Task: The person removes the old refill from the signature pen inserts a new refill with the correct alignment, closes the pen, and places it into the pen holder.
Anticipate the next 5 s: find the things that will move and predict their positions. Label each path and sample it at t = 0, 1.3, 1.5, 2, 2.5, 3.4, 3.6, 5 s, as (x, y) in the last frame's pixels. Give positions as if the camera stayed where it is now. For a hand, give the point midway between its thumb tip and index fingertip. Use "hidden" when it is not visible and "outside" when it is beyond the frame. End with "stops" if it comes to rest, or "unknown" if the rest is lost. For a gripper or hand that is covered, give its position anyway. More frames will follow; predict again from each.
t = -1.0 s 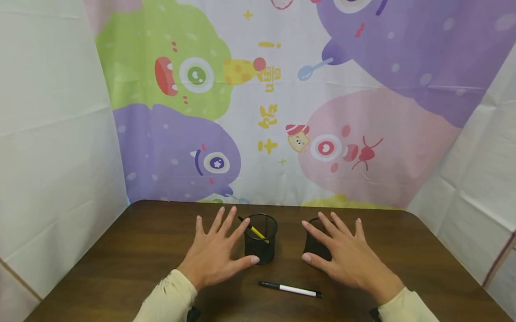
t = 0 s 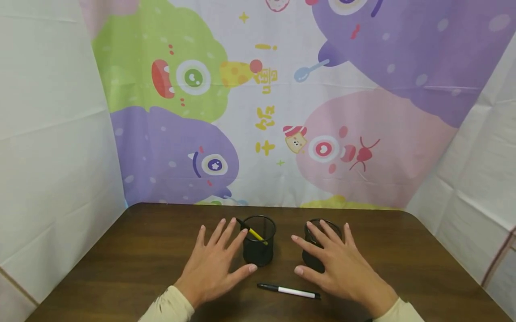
left hand: (249, 243) (250, 252) (250, 254) (256, 261) (264, 264) (276, 261) (279, 263) (274, 264)
right hand: (290, 249) (278, 266) (275, 268) (276, 272) (281, 271) (287, 270) (290, 273) (295, 288)

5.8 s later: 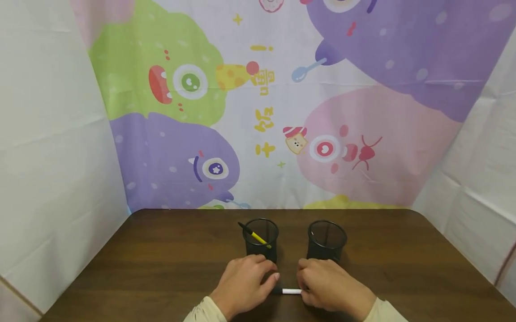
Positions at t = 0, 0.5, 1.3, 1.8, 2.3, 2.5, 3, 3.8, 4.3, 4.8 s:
white pen with black grip: (291, 291) (291, 288) (294, 287) (293, 285) (291, 283) (290, 283) (287, 272) (286, 266) stops
left hand: (274, 269) (273, 269) (270, 266) (270, 266) (269, 265) (267, 264) (268, 262) stops
right hand: (300, 286) (300, 285) (304, 285) (305, 282) (303, 280) (301, 280) (296, 270) (294, 262) (290, 262) (288, 260)

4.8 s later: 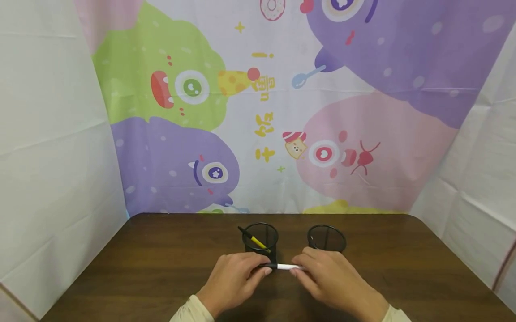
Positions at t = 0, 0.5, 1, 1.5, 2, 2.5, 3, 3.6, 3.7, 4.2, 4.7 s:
left hand: (268, 262) (269, 260) (268, 255) (265, 253) (263, 253) (262, 255) (262, 253) (266, 257) (266, 258) (266, 259) (269, 261)

